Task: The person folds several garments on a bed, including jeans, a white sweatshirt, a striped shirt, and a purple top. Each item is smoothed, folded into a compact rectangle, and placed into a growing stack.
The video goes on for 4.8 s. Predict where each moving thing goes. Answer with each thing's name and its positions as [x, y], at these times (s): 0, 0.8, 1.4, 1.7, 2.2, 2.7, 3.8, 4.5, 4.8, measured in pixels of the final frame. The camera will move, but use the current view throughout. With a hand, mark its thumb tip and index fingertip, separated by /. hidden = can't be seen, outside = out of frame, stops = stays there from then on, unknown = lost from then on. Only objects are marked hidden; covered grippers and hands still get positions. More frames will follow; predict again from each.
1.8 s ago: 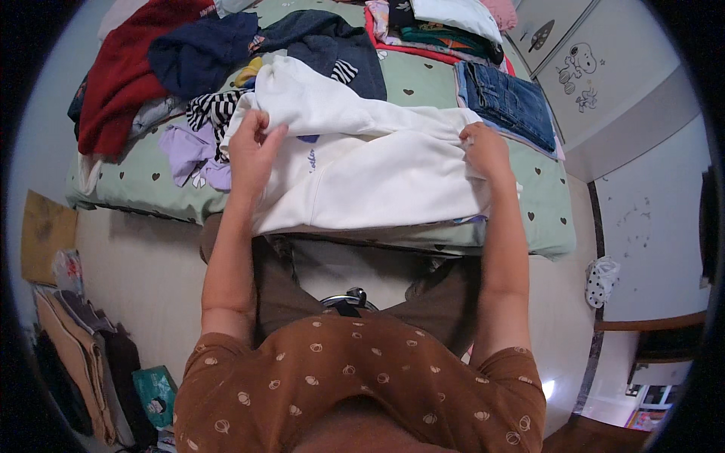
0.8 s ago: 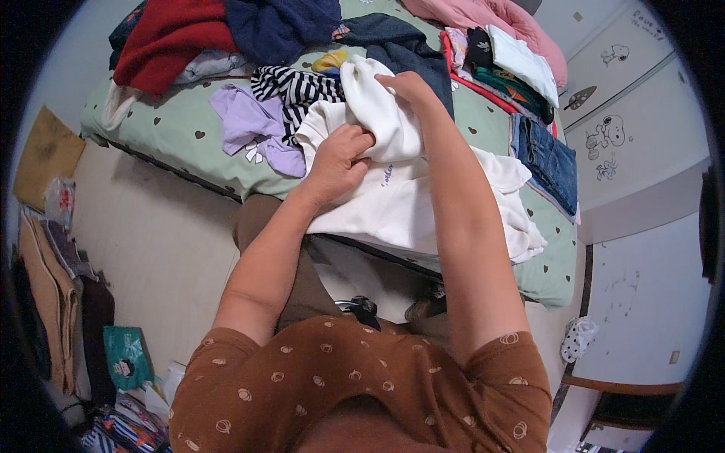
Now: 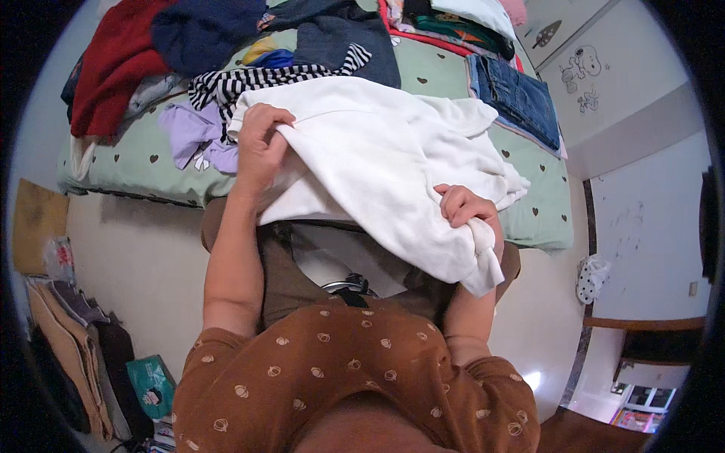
white sweatshirt: [379, 164] [373, 151] [361, 148] [353, 129] [362, 140] [364, 139] [366, 129] [353, 136] [353, 136]
left hand: [280, 133]/[287, 125] [295, 80]/[280, 71] [255, 101]/[242, 96] [237, 60]/[228, 60] [316, 112]/[326, 87] [312, 95]/[325, 68] [320, 60]/[321, 58] [320, 80]/[319, 80] [316, 78]/[321, 80]
right hand: [464, 227]/[458, 229] [473, 128]/[504, 119] [428, 131]/[418, 108] [446, 109]/[438, 79] [430, 153]/[423, 112] [476, 109]/[470, 92] [457, 107]/[452, 88] [373, 121]/[392, 98] [365, 97]/[374, 93]

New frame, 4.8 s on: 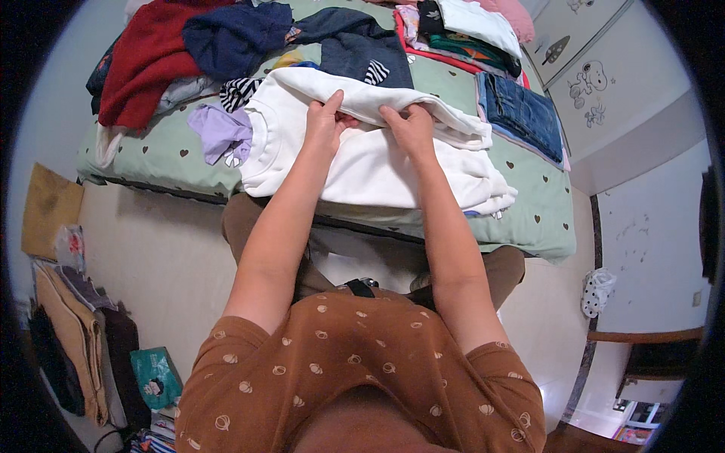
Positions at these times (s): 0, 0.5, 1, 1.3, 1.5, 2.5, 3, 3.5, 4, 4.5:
white sweatshirt: [369, 145] [369, 146] [376, 149] [372, 147] [373, 146] [393, 158] [382, 153] [366, 152] [347, 148] [350, 150]
left hand: [338, 91]/[342, 93] [343, 103]/[336, 92] [337, 101]/[334, 92] [338, 105]/[333, 93] [340, 104]/[334, 91] [343, 152]/[330, 138] [327, 155]/[312, 147] [293, 184]/[282, 171] [282, 178]/[272, 178] [279, 105]/[283, 104]
right hand: [382, 110]/[390, 107] [391, 153]/[390, 148] [419, 145]/[410, 127] [434, 152]/[430, 131] [458, 143]/[453, 127] [507, 202]/[512, 192] [492, 190]/[494, 179] [431, 195]/[444, 167] [352, 191]/[353, 149] [343, 122]/[344, 100]

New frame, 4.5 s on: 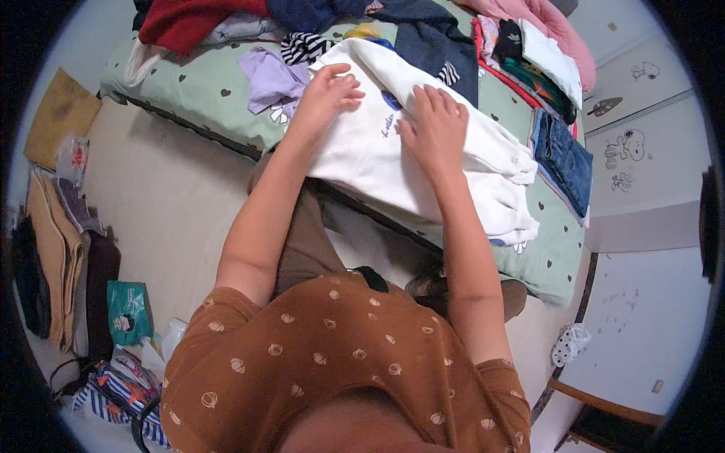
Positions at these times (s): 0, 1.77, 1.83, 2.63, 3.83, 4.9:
white sweatshirt: [408, 145] [408, 149] [406, 151] [436, 149] [503, 182] [482, 183]
left hand: [351, 75]/[352, 75] [307, 119]/[298, 108] [309, 121]/[302, 110] [381, 71]/[405, 49] [508, 158]/[514, 133] [475, 131]/[474, 102]
right hand: [409, 115]/[419, 94] [411, 140]/[430, 113] [411, 140]/[430, 113] [424, 107]/[429, 95] [526, 191]/[519, 165] [500, 204]/[514, 189]

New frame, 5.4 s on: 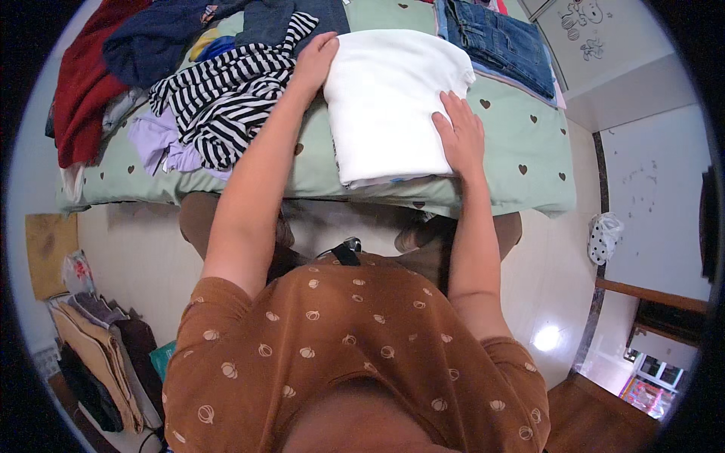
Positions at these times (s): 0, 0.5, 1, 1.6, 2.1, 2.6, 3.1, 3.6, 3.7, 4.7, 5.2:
white sweatshirt: [394, 106] [391, 108] [395, 107] [404, 109] [400, 115] [404, 119] [418, 96] [412, 117] [407, 115] stops
left hand: [336, 38]/[336, 33] [333, 40]/[327, 41] [400, 138]/[401, 99] [332, 88]/[321, 80] [334, 94]/[333, 86] [291, 82]/[316, 92] [348, 105]/[336, 74] [352, 102]/[334, 59] [375, 108]/[370, 68] [353, 108]/[330, 75] [342, 96]/[352, 95]
right hand: [434, 117]/[444, 95] [435, 119]/[445, 100] [438, 117]/[447, 100] [474, 173]/[490, 162] [436, 168]/[433, 152] [456, 150]/[462, 120] [482, 130]/[481, 85] [464, 110]/[482, 84] [436, 114]/[450, 82] [453, 111]/[472, 88] [466, 126]/[464, 115]

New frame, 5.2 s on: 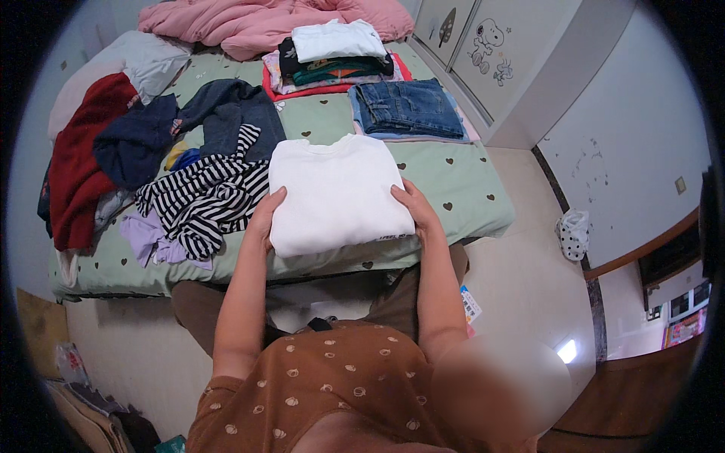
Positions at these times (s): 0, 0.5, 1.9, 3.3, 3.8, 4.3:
white sweatshirt: [338, 194] [348, 181] [406, 98] stops
left hand: [286, 190]/[295, 188] [293, 182]/[284, 161] [374, 100]/[355, 79] [383, 114]/[376, 97] [371, 132]/[344, 111] [366, 188]/[357, 164]
right hand: [389, 188]/[389, 180] [395, 190]/[398, 159] [442, 106]/[450, 97] [433, 112]/[442, 106] [443, 139]/[467, 137] [380, 182]/[393, 163]

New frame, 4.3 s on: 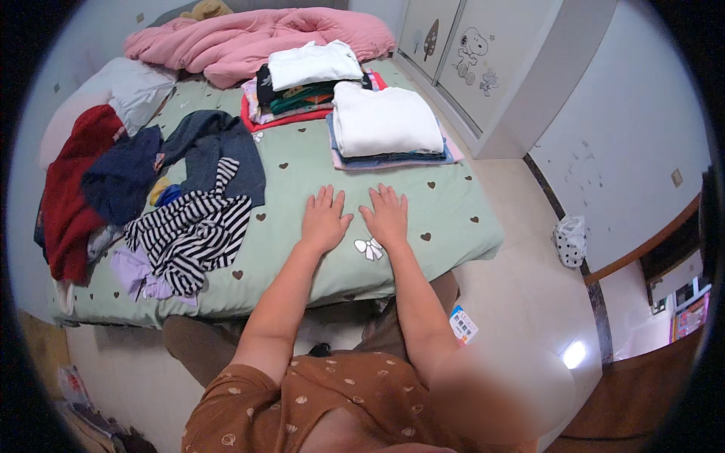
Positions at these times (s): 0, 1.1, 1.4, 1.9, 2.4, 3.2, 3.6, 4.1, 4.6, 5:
black-and-white striped shirt: [190, 232] [182, 235] [177, 238] [204, 230] [217, 233] [229, 231] [225, 231] [227, 229] [236, 234] [228, 249]
left hand: [348, 217]/[338, 192] [242, 259]/[230, 234] [230, 257]/[215, 232] [215, 263]/[202, 230] [198, 267]/[192, 246] [243, 266]/[236, 264] [248, 264]/[242, 263] [244, 263]/[237, 260] [242, 264]/[236, 260] [205, 276]/[222, 237]
right hand: [362, 210]/[375, 189] [244, 228]/[241, 216] [251, 229]/[252, 218] [302, 199]/[291, 193] [357, 190]/[340, 184] [312, 203]/[313, 186] [251, 221]/[250, 216] [253, 219]/[251, 213] [349, 183]/[331, 175] [248, 227]/[237, 216]

